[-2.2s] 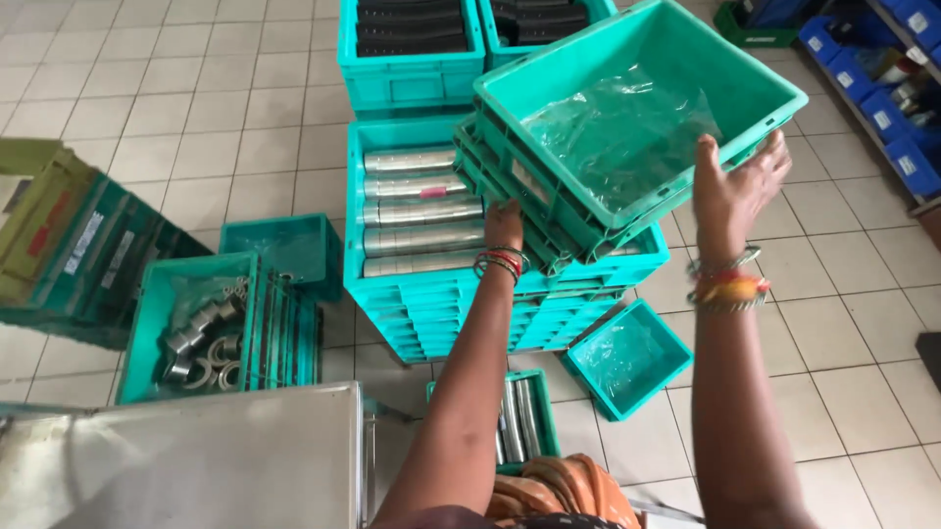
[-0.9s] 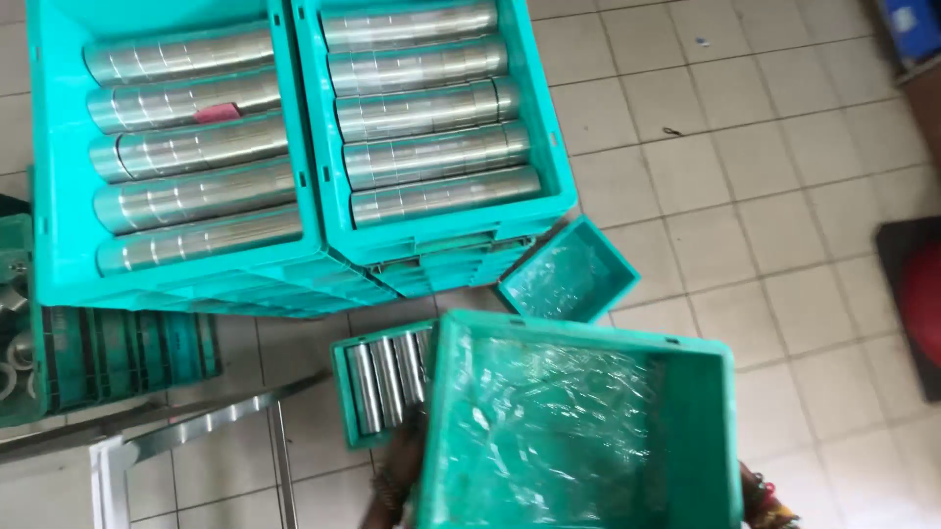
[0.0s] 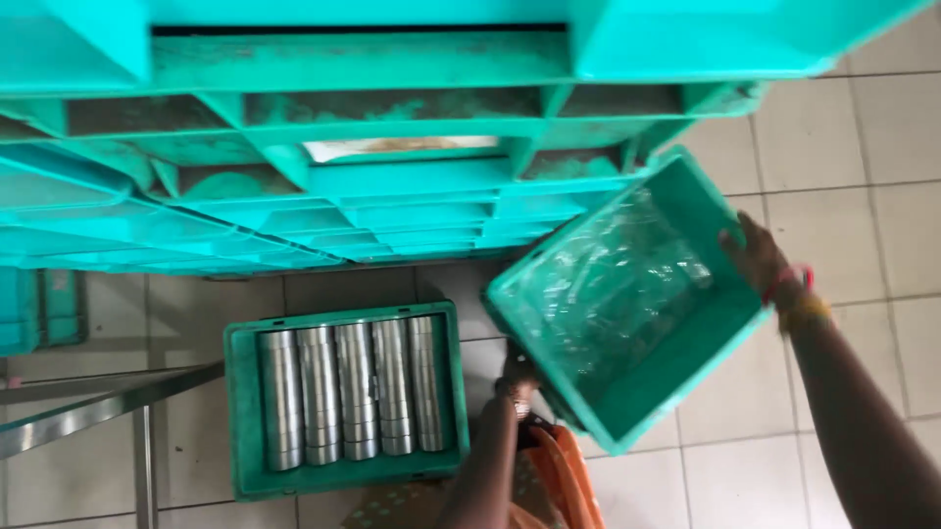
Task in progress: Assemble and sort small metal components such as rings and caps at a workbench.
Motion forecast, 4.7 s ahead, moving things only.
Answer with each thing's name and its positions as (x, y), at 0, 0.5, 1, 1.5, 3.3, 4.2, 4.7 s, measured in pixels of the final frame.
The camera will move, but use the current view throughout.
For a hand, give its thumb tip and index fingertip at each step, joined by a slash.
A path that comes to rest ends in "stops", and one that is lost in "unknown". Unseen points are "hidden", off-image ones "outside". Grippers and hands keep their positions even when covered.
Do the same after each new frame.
stack of empty green crates: (629, 301) (709, 282) (698, 253) (707, 253) hidden hidden hidden
green crate of stacked metal rings: (348, 397) (383, 396) (372, 374) (393, 353) outside outside outside
left hand: (538, 343)/(535, 331) (513, 438)/(512, 417) (506, 452)/(509, 440) (428, 432)/(429, 429) outside outside outside
right hand: (742, 245)/(715, 226) (632, 358)/(643, 329) (642, 341)/(651, 320) (628, 337)/(643, 308) (459, 272)/(445, 272) outside outside

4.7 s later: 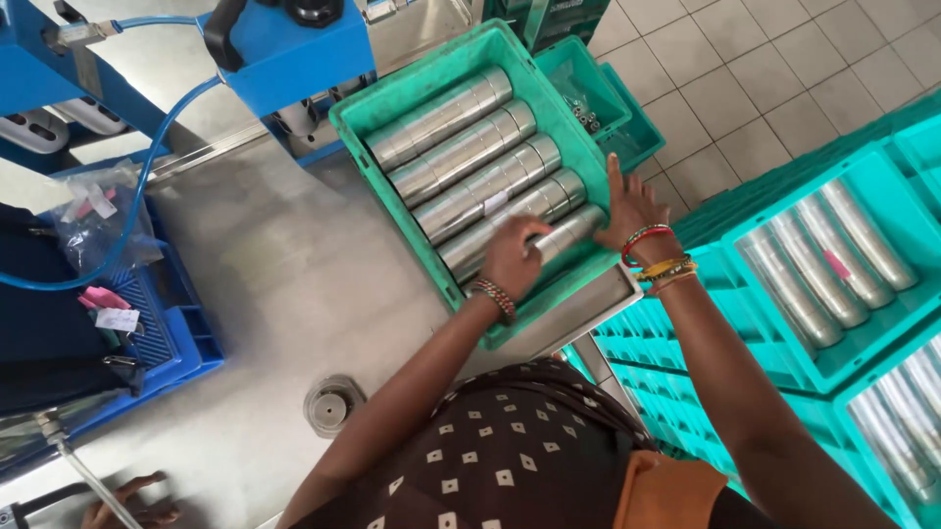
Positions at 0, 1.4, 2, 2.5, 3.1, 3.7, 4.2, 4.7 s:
green crate of stacked metal rings: (482, 179) (499, 210) stops
metal ring: (551, 245) (323, 313) (322, 297) (285, 287) (273, 263) stops
metal ring: hidden (525, 241) (357, 263) (334, 245) stops
metal ring: hidden hidden hidden (338, 293) (313, 286) stops
metal ring: hidden hidden hidden hidden (561, 255) (504, 284) (354, 286) (350, 289)
metal ring: hidden hidden hidden hidden hidden (495, 297) (398, 304) (311, 311)
small white paper tag: (496, 203) (496, 203) (496, 203) (496, 203) (484, 202) (474, 201) (96, 321) (112, 343)
left hand: (532, 248)/(546, 229) (308, 312)/(299, 301) (332, 320)/(319, 294) (338, 308)/(323, 273) (519, 214)/(519, 201) (480, 208)/(480, 200) (108, 338)/(111, 333) (161, 321)/(141, 300)
right hand: (596, 240)/(617, 154) (541, 251)/(551, 233) (368, 297)/(320, 284) (400, 262)/(383, 244) (556, 271)/(571, 259) (511, 319)/(527, 304) (366, 314)/(343, 316) (330, 340)/(293, 331)

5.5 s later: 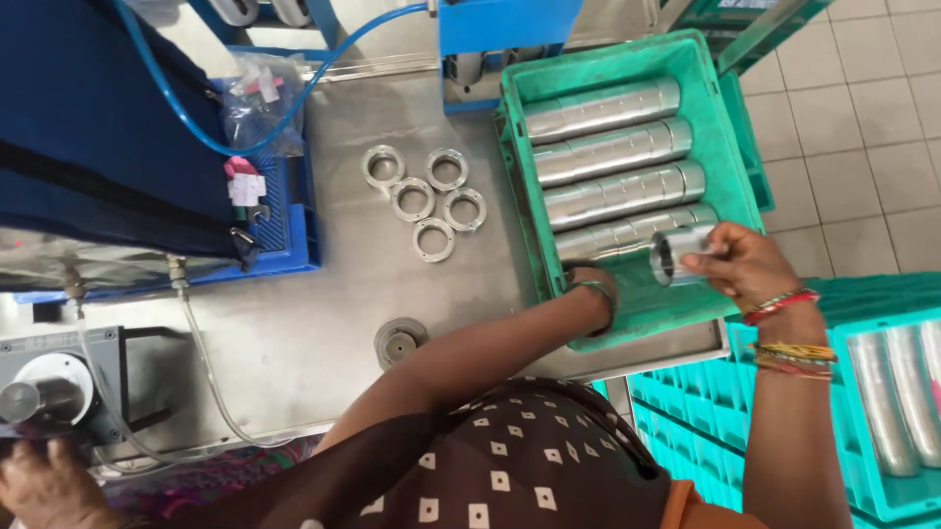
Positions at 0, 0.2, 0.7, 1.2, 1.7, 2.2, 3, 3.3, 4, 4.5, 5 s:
metal ring: hidden (589, 332) (370, 305) (375, 267) (365, 275) stops
metal ring: (694, 253) (679, 228) (451, 293) (435, 290) (435, 290) (435, 290) (435, 290) (435, 290) hidden hidden hidden
metal ring: (666, 259) (649, 240) (460, 305) (433, 299) (421, 299) (421, 299) (430, 301) (439, 306) (449, 307) (361, 390) (354, 386)
round stepped metal fixture: (400, 344) (400, 344) (400, 344) (400, 344) (400, 353) (327, 368) (270, 404) stops
thin metal pin: hidden hidden hidden hidden (496, 323) (448, 306) (417, 299) (435, 294) (455, 284) (448, 263) (435, 253)
left hand: (588, 326)/(601, 305) (594, 334)/(594, 321) (398, 322)/(394, 315) (379, 259)/(376, 241) (436, 386)/(424, 354) (366, 385)/(361, 371) (403, 351)/(414, 338) (402, 351)/(411, 331) (447, 339)/(441, 327) (338, 386)/(351, 364) (429, 334)/(439, 317)
right hand: (688, 262)/(714, 257) (678, 251)/(709, 244) (468, 320)/(455, 313) (444, 323)/(411, 306) (498, 326)/(507, 323) (452, 306)/(450, 302) (423, 296)/(419, 293) (442, 294)/(435, 292) (451, 283)/(450, 279) (450, 261)/(445, 257) (442, 246)/(439, 243)

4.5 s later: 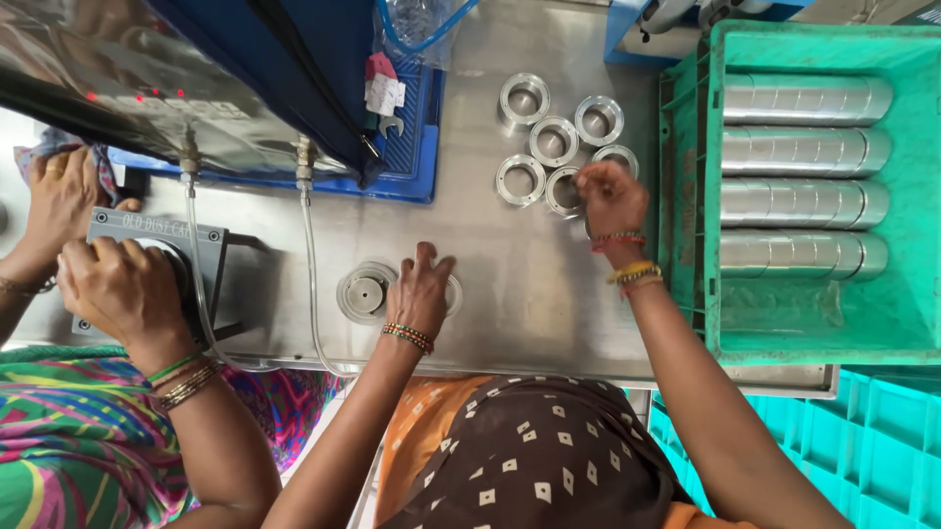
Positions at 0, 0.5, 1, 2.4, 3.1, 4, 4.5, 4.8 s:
metal ring: (566, 191) (566, 191) (584, 184) (444, 248) stops
metal ring: (519, 179) (519, 179) (519, 179) (519, 179) (519, 179) (519, 179) (496, 183) (502, 184)
metal ring: hidden hidden hidden (628, 206) (618, 214) (473, 292) (469, 297) (466, 301)
thin metal pin: (578, 182) (568, 168) (597, 200) (614, 227) (639, 215) (523, 193) (502, 183) (539, 172)
left hand: (438, 283)/(454, 265) (541, 253)/(556, 237) (575, 225)/(586, 203) (572, 240)/(590, 224) (598, 242)/(610, 232) (472, 282)/(483, 272) (485, 257)/(503, 232) (492, 236)/(509, 212)
right hand: (579, 181)/(577, 175) (577, 162)/(576, 157) (612, 191)/(607, 186) (631, 224)/(626, 218) (651, 215)/(645, 208) (529, 186)/(525, 184) (511, 176)/(504, 171) (542, 167)/(538, 162)

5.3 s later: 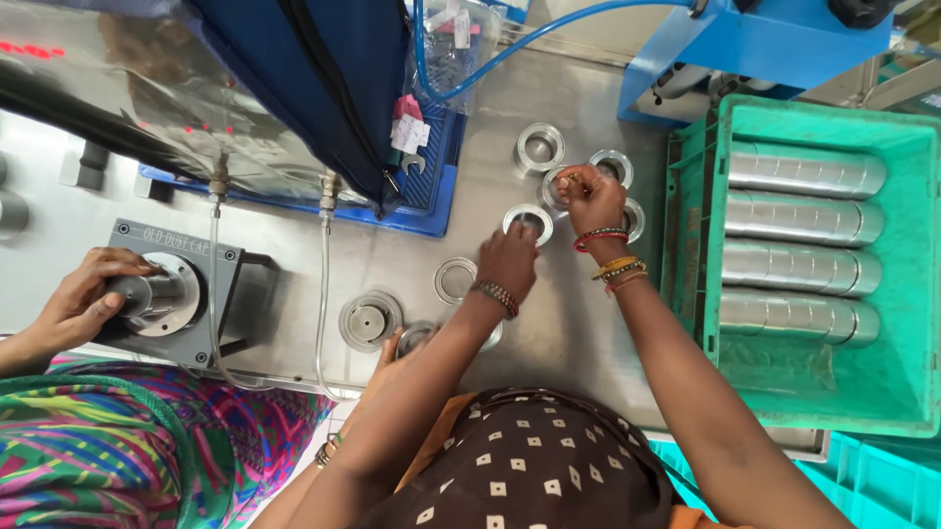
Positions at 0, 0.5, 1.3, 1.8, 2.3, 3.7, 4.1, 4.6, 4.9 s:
metal ring: (610, 170) (610, 170) (610, 170) (610, 170) (610, 170) (607, 165) (570, 323) (528, 364) (496, 346)
metal ring: (560, 187) (560, 187) (569, 178) (571, 178) (546, 227) (498, 234) stops
metal ring: (629, 220) (629, 220) (629, 220) (629, 220) (629, 220) (629, 220) (616, 279) (589, 339) (575, 342)
metal ring: (526, 226) (501, 287) (492, 282) stops
thin metal pin: (560, 184) (600, 172) (573, 200) (581, 198) (609, 164) (622, 184) (604, 270) (585, 305) (576, 306)
left hand: (536, 251)/(534, 238) (497, 274)/(505, 266) (547, 214)/(560, 196) (554, 212)/(570, 188) (554, 219)/(537, 203) (598, 196)/(603, 184) (582, 324)/(561, 303) (521, 355)/(536, 336) (522, 354)/(540, 337)
right hand: (563, 180)/(556, 179) (607, 165)/(598, 162) (581, 195)/(577, 192) (596, 195)/(585, 193) (618, 158)/(614, 155) (638, 179)/(637, 176) (621, 261)/(617, 259) (600, 297)/(593, 297) (587, 299)/(579, 298)

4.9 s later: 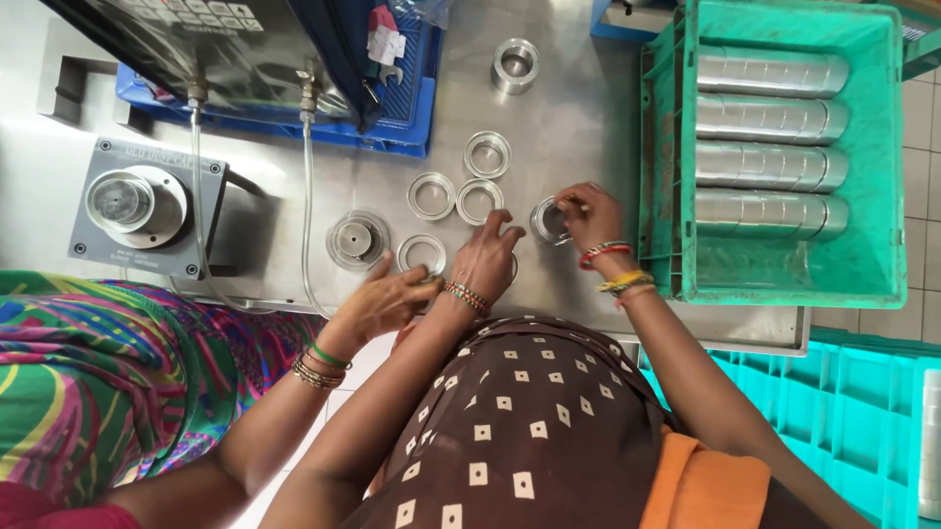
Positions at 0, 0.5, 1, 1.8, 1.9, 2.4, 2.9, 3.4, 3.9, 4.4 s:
metal ring: (515, 63) (515, 63) (515, 63) (515, 63) (515, 63) (510, 56) (514, 58) (519, 74) (515, 128) (539, 105)
metal ring: (553, 220) (549, 218) (546, 209) (500, 184) stops
thin metal pin: (557, 207) (562, 228) (570, 208) (526, 59) (524, 52) (504, 46) (537, 33) (553, 38) (588, 226) (642, 202)
left hand: (504, 252)/(521, 235) (521, 238)/(537, 224) (531, 242)/(546, 229) (483, 198)/(501, 169) (483, 173)/(499, 148) (483, 112)/(492, 92) (507, 93)/(512, 64) (526, 66)/(514, 63) (513, 121)/(525, 86) (536, 199)/(526, 142)
right hand: (567, 200)/(560, 198) (567, 226)/(557, 225) (582, 210)/(574, 203) (540, 49)/(532, 47) (535, 46)/(527, 43) (507, 39)/(504, 36) (540, 29)/(532, 28) (555, 39)/(550, 35) (591, 237)/(598, 215) (709, 142)/(701, 131)

